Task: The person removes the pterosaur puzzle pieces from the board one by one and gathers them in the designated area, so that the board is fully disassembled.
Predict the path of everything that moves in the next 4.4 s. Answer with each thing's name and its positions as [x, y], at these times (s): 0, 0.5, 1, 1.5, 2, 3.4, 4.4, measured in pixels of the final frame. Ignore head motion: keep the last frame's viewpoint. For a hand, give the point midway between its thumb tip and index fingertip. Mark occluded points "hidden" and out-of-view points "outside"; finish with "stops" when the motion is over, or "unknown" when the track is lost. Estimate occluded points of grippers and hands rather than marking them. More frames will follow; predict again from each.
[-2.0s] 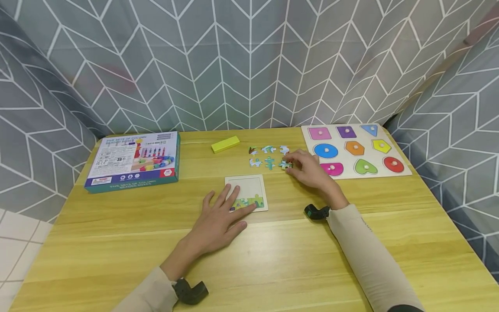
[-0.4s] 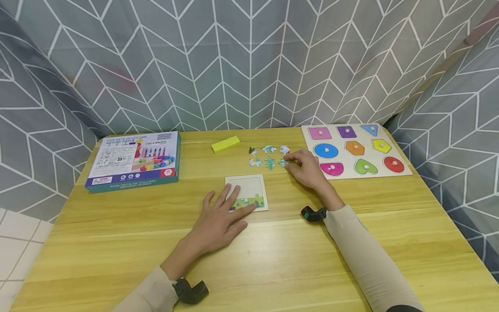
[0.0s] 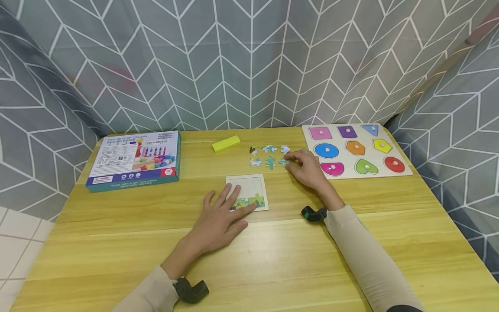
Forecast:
right hand: [284, 162] [280, 160] [255, 194] [256, 198] [255, 201] [256, 201] [247, 193]

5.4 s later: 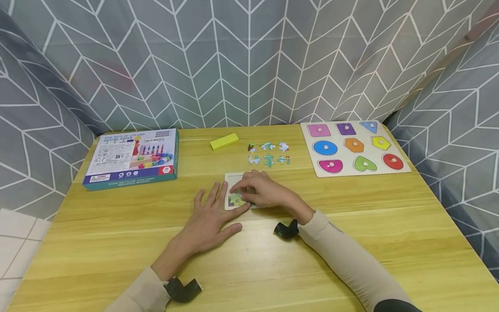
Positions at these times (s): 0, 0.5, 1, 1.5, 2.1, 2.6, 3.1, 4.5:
square wooden puzzle board: [245, 191] [245, 191] [245, 191] [245, 191] [245, 191] [245, 191] [240, 190] [226, 184]
green puzzle piece with dark corner: [234, 200] [235, 199] [235, 199] [235, 199] [234, 200] [235, 196] [245, 183] [256, 180]
right hand: [234, 197] [234, 196] [233, 196] [233, 197] [231, 197] [233, 190] [245, 176] [253, 182]

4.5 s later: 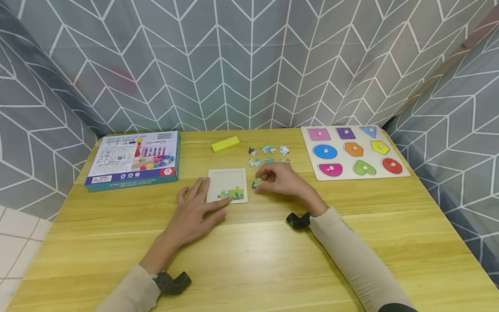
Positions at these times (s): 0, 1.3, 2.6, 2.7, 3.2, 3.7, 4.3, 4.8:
right hand: [254, 184] [252, 176] [233, 198] [233, 199] [234, 197] [232, 191] [228, 193] [229, 195]

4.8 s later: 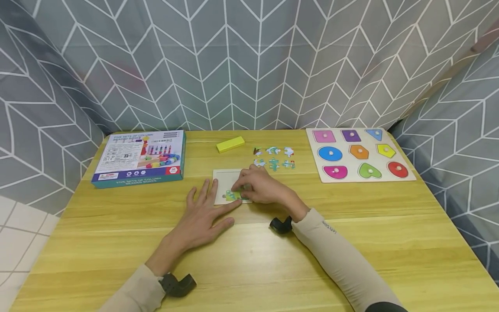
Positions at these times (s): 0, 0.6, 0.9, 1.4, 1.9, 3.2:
green and turquoise edge puzzle piece: [232, 196] [232, 195] [232, 195] [232, 195] [231, 196] [251, 173]
right hand: [234, 194] [234, 195] [235, 195] [235, 194] [231, 194] [253, 168]

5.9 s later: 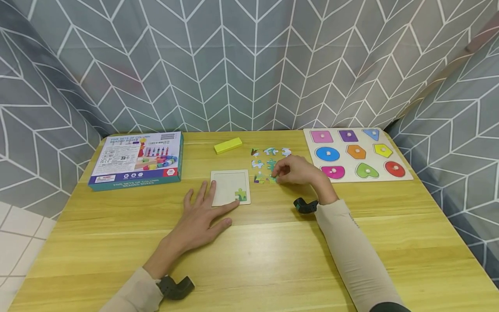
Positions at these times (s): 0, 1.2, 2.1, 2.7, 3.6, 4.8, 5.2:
right hand: [273, 179] [253, 180] [237, 198] stops

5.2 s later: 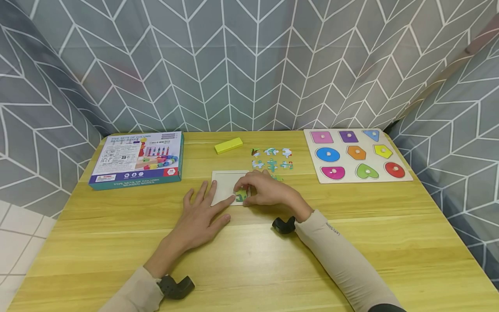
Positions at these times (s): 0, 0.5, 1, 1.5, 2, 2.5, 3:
green leafy corner puzzle piece: [241, 196] [247, 188] [267, 170] [283, 169] [291, 180] [291, 180] hidden
right hand: [236, 200] [244, 189] [264, 169] [279, 170] [288, 180] [288, 181] unknown

